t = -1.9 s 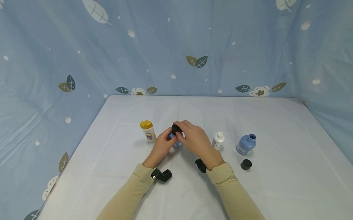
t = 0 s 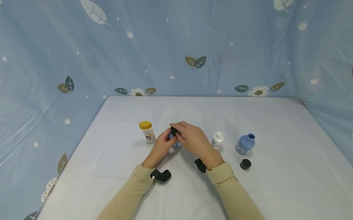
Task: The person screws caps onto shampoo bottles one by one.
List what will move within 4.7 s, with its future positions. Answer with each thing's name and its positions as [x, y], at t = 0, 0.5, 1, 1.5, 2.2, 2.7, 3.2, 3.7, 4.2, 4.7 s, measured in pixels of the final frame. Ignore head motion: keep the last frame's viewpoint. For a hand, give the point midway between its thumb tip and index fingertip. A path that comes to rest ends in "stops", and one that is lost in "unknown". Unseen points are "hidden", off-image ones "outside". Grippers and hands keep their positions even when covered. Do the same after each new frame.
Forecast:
left hand: [177, 132] [177, 133] [177, 134] [177, 134] [176, 133] [177, 133] [176, 134] [176, 133] [175, 131] [176, 124]
right hand: [172, 130] [172, 130] [172, 130] [171, 130] [173, 129] [172, 129] [172, 129] [172, 129] [172, 129] [180, 118]

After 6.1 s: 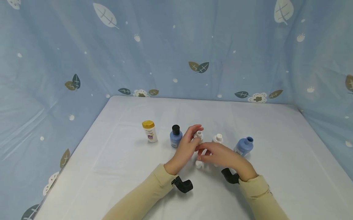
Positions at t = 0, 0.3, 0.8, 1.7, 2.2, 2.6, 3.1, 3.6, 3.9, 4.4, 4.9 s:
small white bottle cap: [199, 164] [198, 164] [198, 161] [199, 154] [204, 148] [205, 144] [205, 132] [203, 129] [201, 130] stops
left hand: [199, 132] [201, 135] [202, 136] [202, 136] [201, 135] [200, 135] [201, 136] [202, 137] [201, 139] [200, 138] [200, 136]
right hand: [196, 156] [194, 164] [195, 163] [195, 158] [197, 152] [199, 148] [201, 133] [200, 129] [198, 131] stops

